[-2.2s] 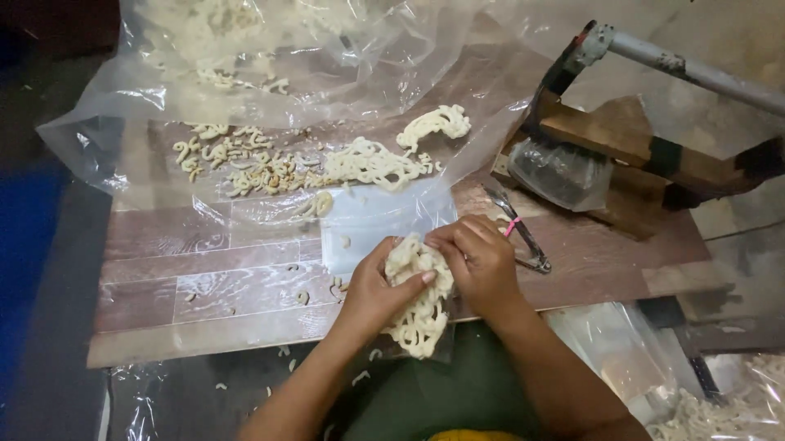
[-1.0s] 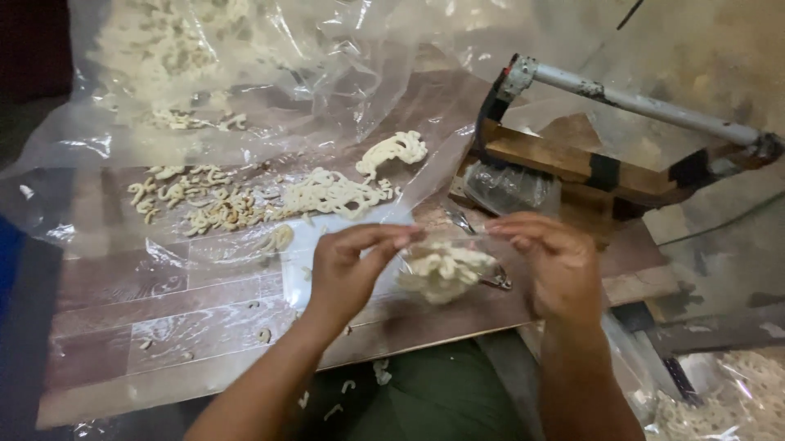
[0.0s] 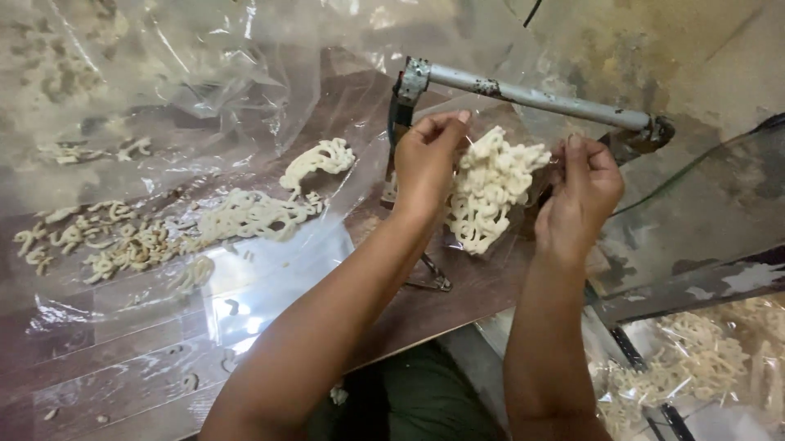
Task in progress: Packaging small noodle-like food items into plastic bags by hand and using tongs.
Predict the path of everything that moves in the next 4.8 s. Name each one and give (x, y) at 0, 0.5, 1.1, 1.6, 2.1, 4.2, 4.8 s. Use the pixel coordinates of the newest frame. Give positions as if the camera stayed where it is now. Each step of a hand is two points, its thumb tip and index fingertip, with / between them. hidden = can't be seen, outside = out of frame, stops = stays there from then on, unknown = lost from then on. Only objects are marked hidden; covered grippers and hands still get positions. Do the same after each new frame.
clear bag filled with noodle crackers: (493, 187) (501, 180) (428, 247) (299, 275) (333, 308) hidden hidden
left hand: (465, 117)/(465, 120) (471, 101)/(469, 104) (395, 215)/(397, 216) (245, 250)/(250, 253) (318, 291)/(305, 266) (286, 309)/(292, 303) (147, 325)/(188, 349)
right hand: (577, 140)/(571, 149) (585, 126)/(578, 135) (484, 204)/(467, 217) (405, 236)/(405, 236) (339, 315)/(353, 263) (371, 299)/(362, 278) (298, 264)/(308, 270)

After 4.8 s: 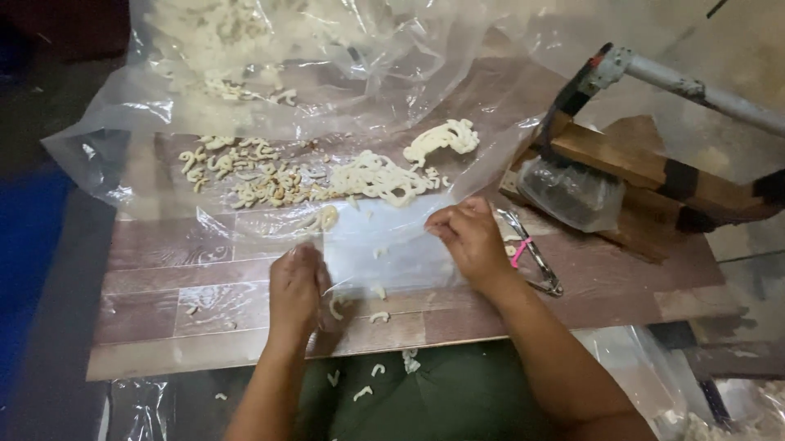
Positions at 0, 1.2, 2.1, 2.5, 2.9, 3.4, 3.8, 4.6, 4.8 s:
small clear plastic bag: (368, 251) (289, 260) (335, 214) (329, 220) (350, 221) (350, 223) (313, 221) (318, 222) (312, 216)
metal tongs with pink band: (525, 250) (511, 234) (426, 186) (401, 218) (398, 221) (444, 231) (437, 227) (417, 206) (417, 210)
small curved noodle cracker: (442, 138) (442, 138) (375, 157) (354, 199) (392, 213) (384, 205) (354, 207) (372, 200) (325, 206)
left hand: (300, 247)/(321, 278) (273, 274)/(272, 257) (307, 175)/(314, 171) (301, 183)/(315, 169) (340, 194)/(346, 180) (342, 192)/(344, 180) (377, 223)/(374, 184) (352, 201)/(355, 176) (359, 204)/(358, 171)
right hand: (431, 225)/(437, 233) (506, 259)/(514, 192) (434, 207)/(434, 172) (405, 254)/(407, 207) (403, 245)/(408, 207) (455, 263)/(462, 210) (441, 251)/(442, 223) (431, 225)/(441, 231) (430, 224)/(438, 232)

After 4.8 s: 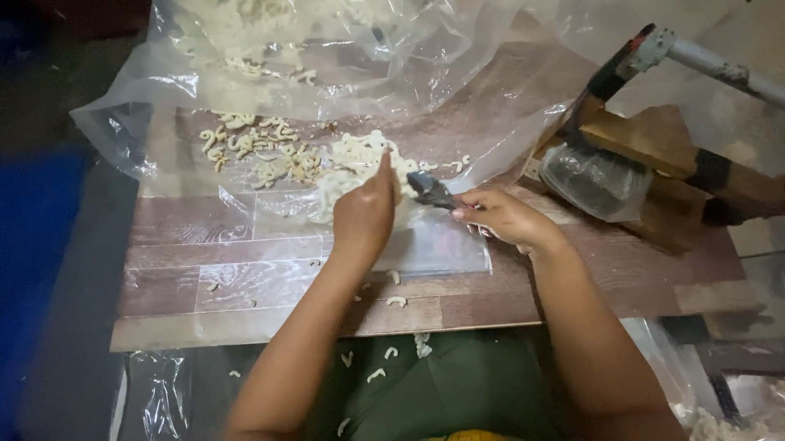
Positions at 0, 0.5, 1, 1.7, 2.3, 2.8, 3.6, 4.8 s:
small clear plastic bag: (337, 198) (349, 203) (358, 209) (340, 202) (325, 194) (322, 179) (341, 189) (334, 185)
metal tongs with pink band: (442, 196) (435, 219) (432, 196) (417, 211) (410, 217) (442, 214) (434, 185) (463, 230)
small curved noodle cracker: (346, 191) (359, 191) (368, 206) (347, 204) (335, 193) (320, 173) (357, 184) (325, 182)
large lacy noodle cracker: (368, 156) (368, 156) (368, 156) (368, 156) (368, 156) (368, 156) (383, 149) (406, 204)
left hand: (385, 188)/(385, 154) (393, 199)/(387, 157) (331, 165)/(325, 135) (302, 174)/(311, 166) (332, 196)/(337, 181) (322, 182)/(326, 161) (338, 177)/(351, 164) (394, 201)/(399, 175)
right hand: (454, 211)/(462, 218) (442, 238)/(444, 238) (446, 224)/(445, 184) (434, 238)/(423, 204) (422, 233)/(420, 220) (453, 240)/(445, 205) (459, 203)/(453, 178) (470, 249)/(465, 226)

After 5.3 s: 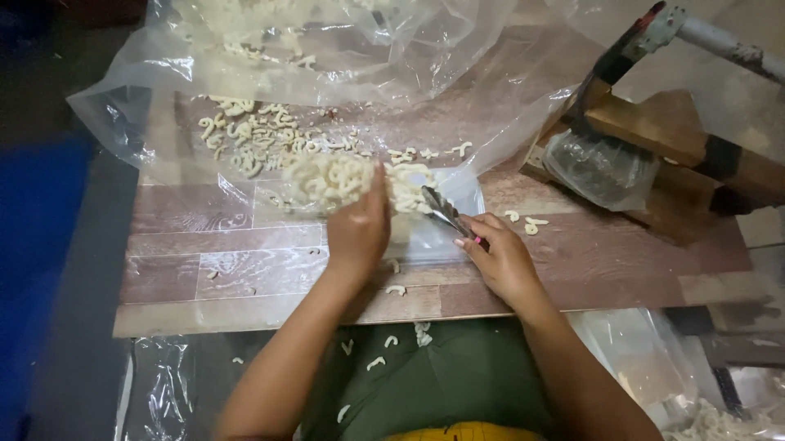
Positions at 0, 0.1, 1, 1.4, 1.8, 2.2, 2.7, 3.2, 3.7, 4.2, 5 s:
small clear plastic bag: (329, 180) (320, 170) (309, 170) (324, 162) (342, 174) (343, 172) (349, 166) (344, 175) (369, 179) (372, 208) (433, 191)
metal tongs with pink band: (454, 219) (449, 223) (500, 189) (477, 217) (480, 209) (466, 222) (457, 220) (488, 212) (472, 216) (471, 223) (549, 236)
small curved noodle cracker: (316, 178) (308, 168) (303, 164) (311, 162) (330, 168) (327, 171) (335, 159) (332, 172) (356, 175) (354, 210) hidden
large lacy noodle cracker: (397, 189) (394, 185) (392, 165) (402, 189) (410, 201) (412, 195) (400, 183) (409, 176) (425, 193) (409, 206) (449, 167)
left hand: (381, 199)/(383, 167) (379, 187)/(378, 154) (333, 166)/(336, 139) (369, 186)/(368, 151) (379, 185)/(378, 152) (396, 194)/(401, 159) (388, 201)/(392, 165) (383, 197)/(386, 158) (407, 215)/(414, 175) (437, 232)/(449, 189) (395, 164)/(389, 110)
right hand: (461, 242)/(455, 220) (462, 242)/(454, 218) (517, 208)/(500, 221) (481, 236)/(483, 226) (487, 233)/(484, 236) (476, 242)/(481, 236) (468, 243)/(471, 229) (490, 246)/(486, 215) (485, 229)/(484, 235) (482, 240)/(490, 226) (522, 259)/(572, 206)

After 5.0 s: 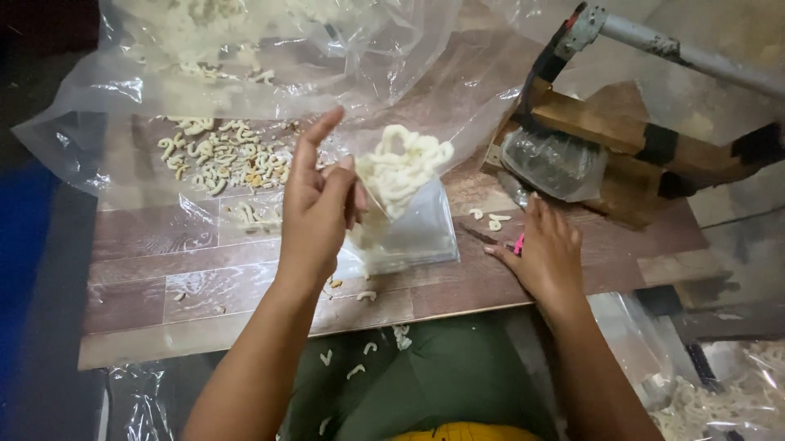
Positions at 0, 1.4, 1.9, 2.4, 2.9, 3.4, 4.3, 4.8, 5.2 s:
small clear plastic bag: (386, 190) (532, 209) (535, 225) (554, 220) (573, 202) (595, 203) (614, 178) (644, 143) (642, 141)
metal tongs with pink band: (513, 227) (581, 229) stops
large lacy noodle cracker: (402, 165) (543, 200) (547, 215) (565, 212) (575, 204) (600, 205) (618, 171) (657, 124) (656, 122)
left hand: (346, 166)/(336, 114) (529, 234)/(526, 169) (544, 247)/(532, 177) (555, 230)/(561, 174) (568, 157)/(586, 150) (578, 154)/(604, 134) (577, 141)/(581, 137) (630, 57)/(626, 61) (631, 51)/(626, 54)
right hand: (489, 251)/(531, 195) (571, 192)/(564, 172) (578, 197)/(573, 185) (608, 184)/(600, 177) (652, 174)/(641, 165) (653, 166)/(648, 165) (684, 164)/(685, 165) (755, 98)/(745, 106) (751, 93)/(742, 102)

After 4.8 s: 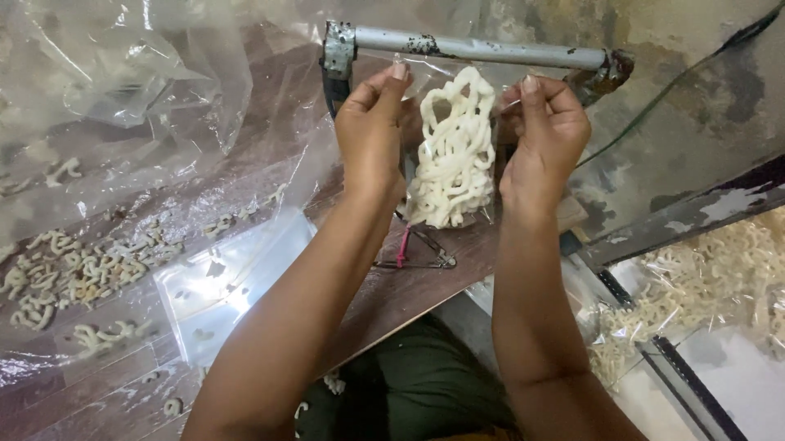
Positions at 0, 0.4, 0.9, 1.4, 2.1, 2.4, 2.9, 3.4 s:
small clear plastic bag: (454, 147) (453, 144) (457, 150) (414, 226) (330, 296) (327, 293) (353, 300) (381, 300)
left hand: (401, 70)/(406, 71) (398, 65)/(404, 64) (397, 83)/(402, 78) (379, 205)/(377, 199) (291, 271)/(291, 275) (216, 279)/(231, 264) (356, 295)/(326, 268) (366, 290)/(345, 262)
right hand: (528, 79)/(525, 87) (525, 73)/(523, 82) (526, 75)/(522, 82) (458, 174)/(453, 191) (341, 277)/(340, 245) (338, 336)/(365, 241) (376, 313)/(379, 263) (400, 341)/(403, 266)

